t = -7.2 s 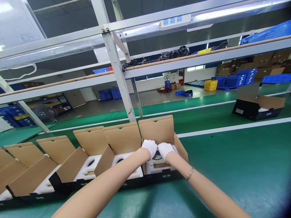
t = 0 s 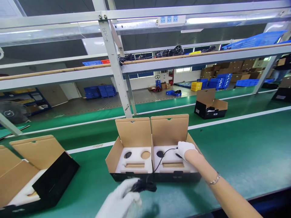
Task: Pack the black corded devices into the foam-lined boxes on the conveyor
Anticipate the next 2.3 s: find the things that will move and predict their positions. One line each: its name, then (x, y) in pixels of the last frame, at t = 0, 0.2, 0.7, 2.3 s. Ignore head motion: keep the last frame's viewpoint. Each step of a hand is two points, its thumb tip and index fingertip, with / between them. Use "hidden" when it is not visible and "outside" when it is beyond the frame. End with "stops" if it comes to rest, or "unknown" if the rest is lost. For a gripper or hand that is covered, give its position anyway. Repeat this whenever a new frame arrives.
black round corded device: (180, 153) (181, 155) (185, 151) (172, 150)
right hand: (178, 149)/(179, 149) (169, 147)/(166, 132) (172, 137)/(172, 135) (175, 148)/(172, 149)

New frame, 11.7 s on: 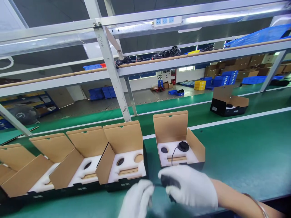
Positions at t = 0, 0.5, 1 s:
black round corded device: (183, 147) (183, 140) (187, 145)
left hand: (152, 188)/(155, 188) (192, 159)/(190, 149) (183, 134)/(177, 131)
right hand: (170, 188)/(164, 184) (181, 142)/(176, 130) (189, 129)/(187, 128)

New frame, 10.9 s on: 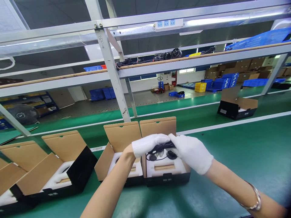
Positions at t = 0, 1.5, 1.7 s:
left hand: (169, 137)/(175, 144) (164, 140)/(161, 143) (164, 140)/(160, 139)
right hand: (170, 145)/(170, 137) (165, 142)/(163, 137) (164, 133)/(160, 128)

